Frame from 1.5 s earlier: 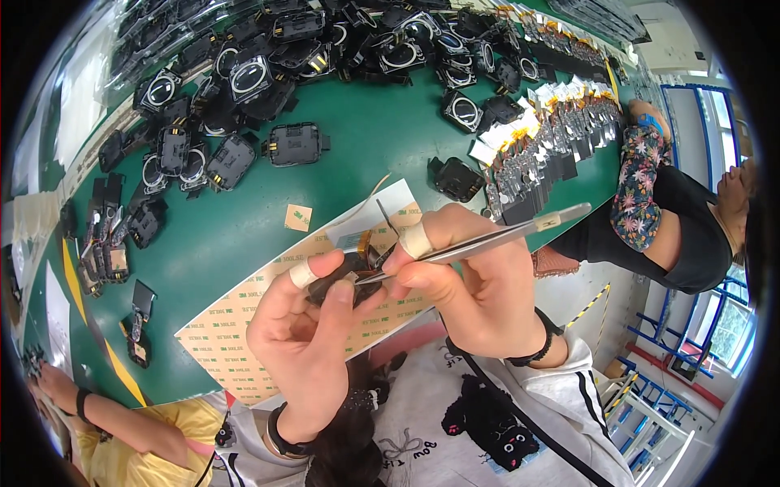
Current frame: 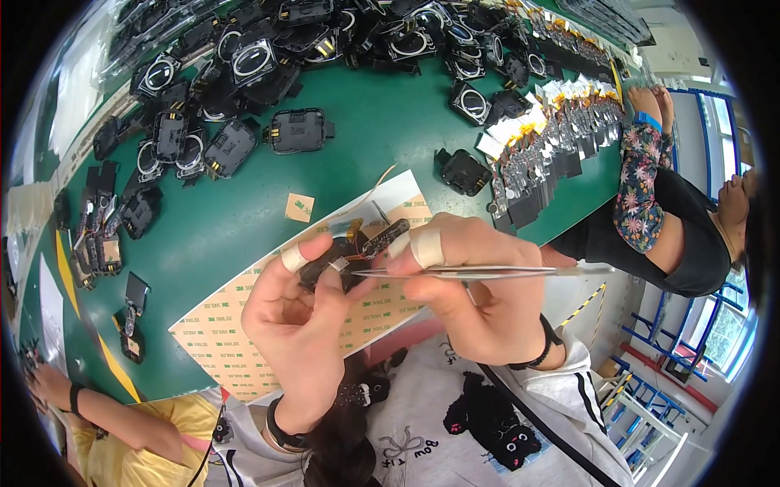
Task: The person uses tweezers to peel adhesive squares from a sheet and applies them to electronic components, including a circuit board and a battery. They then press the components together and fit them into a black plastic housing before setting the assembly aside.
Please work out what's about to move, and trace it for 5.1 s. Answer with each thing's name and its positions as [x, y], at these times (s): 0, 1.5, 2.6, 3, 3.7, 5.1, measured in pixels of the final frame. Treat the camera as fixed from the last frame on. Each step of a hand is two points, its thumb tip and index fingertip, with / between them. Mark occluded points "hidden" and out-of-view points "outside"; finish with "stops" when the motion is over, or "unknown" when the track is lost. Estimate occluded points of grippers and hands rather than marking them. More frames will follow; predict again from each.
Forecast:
metal tweezers: [483, 272] [478, 279] [473, 278] [473, 279] [452, 292] [423, 323]
black housing assembly with circuit board: [344, 259] [352, 261] [353, 260] [349, 261] [333, 273] [316, 293]
left hand: [331, 275]/[323, 239] [337, 295]/[330, 238] [333, 286]/[333, 241] [319, 290]/[322, 237] [326, 298]/[312, 250] [329, 329]/[300, 265]
right hand: [399, 289]/[400, 264] [390, 279]/[396, 262] [397, 282]/[401, 262] [405, 287]/[405, 266] [375, 295]/[378, 278] [346, 333]/[344, 317]

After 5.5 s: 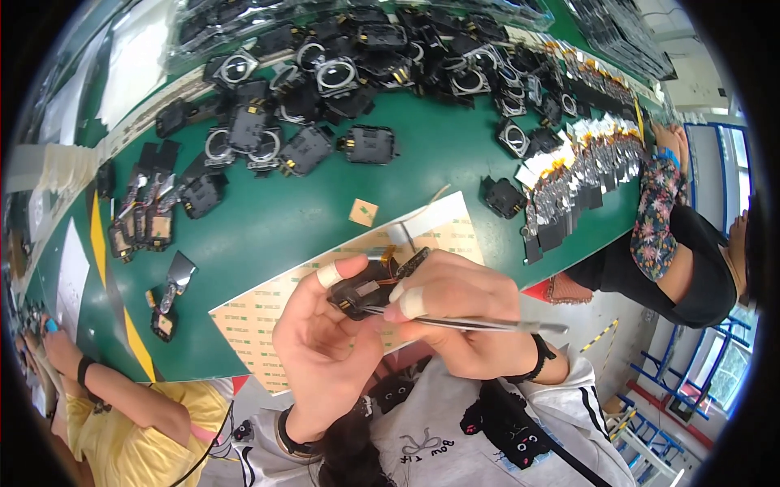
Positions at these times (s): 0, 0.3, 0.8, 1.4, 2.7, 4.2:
metal tweezers: [468, 323] [498, 275] [467, 272] [467, 277] [482, 280] [484, 282]
black housing assembly with circuit board: [368, 287] [264, 304] [188, 315] [128, 329] [126, 312] [126, 312]
black housing assembly with circuit board: [169, 300] [169, 300] [169, 300] [112, 327] [116, 313] [116, 313]
left hand: [378, 321]/[357, 260] [280, 327]/[244, 291] [202, 334]/[171, 316] [150, 342]/[125, 338] [148, 342]/[131, 341] [138, 340]/[131, 341]
right hand: [398, 327]/[398, 307] [462, 289]/[455, 266] [433, 286]/[428, 272] [438, 289]/[435, 272] [460, 291]/[451, 274] [461, 294]/[451, 276]

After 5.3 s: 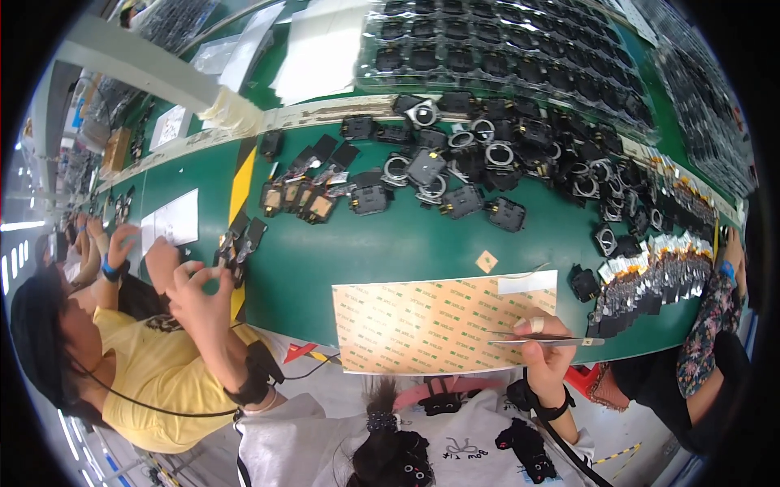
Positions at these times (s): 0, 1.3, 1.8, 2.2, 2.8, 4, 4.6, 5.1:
metal tweezers: [546, 340] [574, 306] [562, 272] [560, 268] [568, 267] [657, 335] [594, 317] [598, 306]
black plastic housing: [584, 284] [474, 295] [461, 290] [463, 285] [462, 284] [444, 293] [463, 295] [477, 303]
circuit board with wired battery: hidden hidden hidden hidden hidden [608, 304] [592, 312] [601, 297]
left hand: [224, 279]/[216, 277] [472, 294]/[489, 255] [466, 291]/[469, 271] [473, 285]/[478, 269] [472, 285]/[478, 269] [454, 293]/[446, 253] [461, 294]/[467, 277] [477, 303]/[485, 274]
right hand: [526, 344]/[522, 330] [552, 307]/[548, 298] [548, 273]/[540, 273] [547, 271]/[537, 274] [551, 268]/[536, 277] [643, 321]/[636, 313] [582, 320]/[602, 309] [588, 314]/[597, 307]

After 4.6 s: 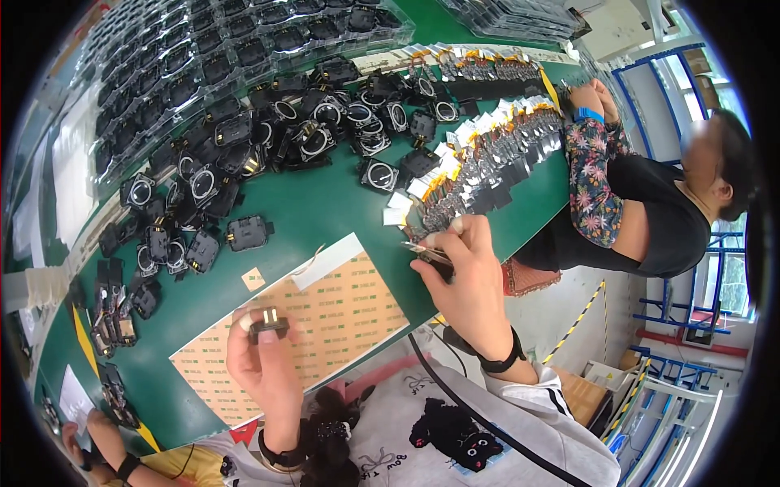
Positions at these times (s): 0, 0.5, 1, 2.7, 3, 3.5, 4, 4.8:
metal tweezers: [433, 254] [427, 244] [374, 262] [335, 361] [328, 361] [324, 345] [319, 341] [315, 335]
black plastic housing: [268, 328] [280, 330] [299, 349] [297, 341] [293, 340] [294, 333] [290, 331] [290, 325]
circuit board with wired battery: [429, 250] [427, 232] [341, 275] [337, 345] [332, 343] [336, 335] [336, 327] [334, 320]
left hand: [264, 329]/[259, 310] [277, 331]/[267, 300] [301, 347]/[289, 313] [307, 349]/[293, 311] [303, 348]/[292, 311] [299, 343]/[292, 311] [297, 337]/[289, 308] [299, 337]/[290, 302]
right hand: [422, 265]/[437, 242] [419, 259]/[426, 245] [360, 288]/[359, 269] [338, 336]/[336, 314] [336, 333]/[328, 311] [338, 330]/[320, 299] [335, 322]/[314, 297] [334, 313]/[314, 288]

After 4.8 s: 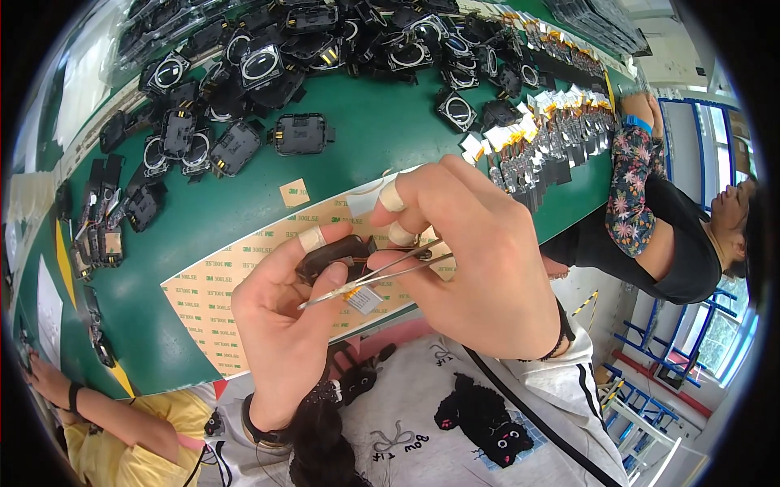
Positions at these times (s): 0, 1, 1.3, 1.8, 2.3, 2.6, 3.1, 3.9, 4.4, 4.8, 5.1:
metal tweezers: [375, 275] [367, 273] [365, 273] [360, 274] [356, 272] [431, 166] [456, 184] [455, 180] [476, 212] [480, 233] [477, 227]
black plastic housing: [334, 258] [327, 257] [326, 257] [326, 258] [325, 257] [305, 250] [280, 232] [292, 226] [356, 291] [347, 292] [341, 286]
circuit board with wired battery: [390, 261] [381, 259] [379, 260] [378, 260] [376, 259] [357, 239] [331, 217] [340, 219] [391, 275] [383, 283] [381, 280]
tan adhesive square: hidden hidden hidden hidden hidden [385, 222] [385, 222] [396, 235] [376, 289] [360, 293] [351, 290]
left hand: [342, 276]/[339, 229] [336, 266]/[335, 226] [337, 266]/[334, 226] [336, 272]/[334, 229] [329, 266]/[332, 227] [313, 254]/[315, 218] [282, 237]/[271, 203] [292, 231]/[274, 202] [364, 294]/[366, 252] [355, 303]/[357, 253] [346, 298]/[349, 251]
right hand: [398, 251]/[395, 212] [399, 253]/[386, 213] [396, 255]/[383, 216] [395, 254]/[380, 219] [393, 251]/[378, 219] [422, 206]/[424, 172] [418, 201]/[421, 175] [449, 180]/[439, 178] [428, 245]/[434, 221] [420, 260]/[430, 241] [414, 253]/[421, 236]

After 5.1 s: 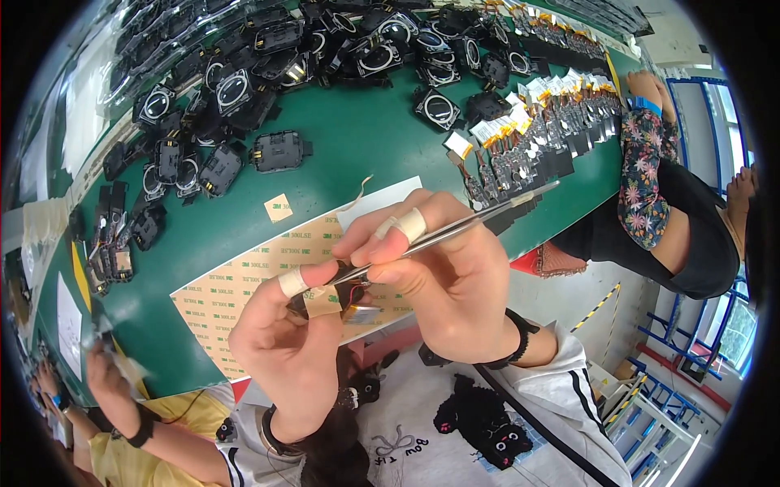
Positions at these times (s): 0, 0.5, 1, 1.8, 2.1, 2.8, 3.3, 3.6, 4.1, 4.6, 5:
metal tweezers: [445, 234] [423, 210] [416, 191] [444, 271] [443, 292] [380, 348] [442, 347] [568, 203] [479, 213] [489, 193] [508, 298]
black plastic housing: [319, 296] [316, 291] [313, 289] [299, 296] [296, 297] [270, 283] [246, 287] [180, 320] [121, 352] [104, 352] [104, 352]
circuit board with wired battery: [358, 290] [358, 282] [367, 273] [344, 307] [340, 308] [323, 268] [298, 269] [208, 294] [122, 320] [96, 313] [96, 313]
tan adhesive square: [322, 301] [320, 297] [332, 311] [315, 295] [313, 292] [279, 285] [254, 292] [211, 309] [150, 334] [107, 353] [107, 353]
black plastic housing: [279, 151] [279, 151] [279, 151] [279, 151] [279, 151] [279, 151] [279, 151] [279, 151] [279, 151] [286, 136] [375, 301]
circuit board with wired battery: [470, 180] [470, 180] [470, 180] [470, 180] [470, 180] [470, 180] [470, 180] [470, 180] [487, 176] [492, 173] [433, 195]
left hand: [327, 307]/[323, 263] [320, 291]/[314, 255] [324, 290]/[314, 252] [320, 294]/[309, 256] [309, 304]/[301, 260] [278, 281]/[270, 248] [269, 284]/[258, 254] [174, 323]/[164, 312] [120, 350]/[111, 342] [271, 185]/[295, 139] [380, 330]/[376, 257]
right hand: [379, 264]/[383, 247] [372, 252]/[376, 230] [374, 237]/[376, 221] [351, 272]/[357, 275] [349, 275]/[353, 284] [358, 316]/[353, 277] [372, 323]/[367, 279] [541, 209]/[516, 215] [482, 201]/[496, 175] [487, 205]/[495, 186] [433, 241]/[438, 206]

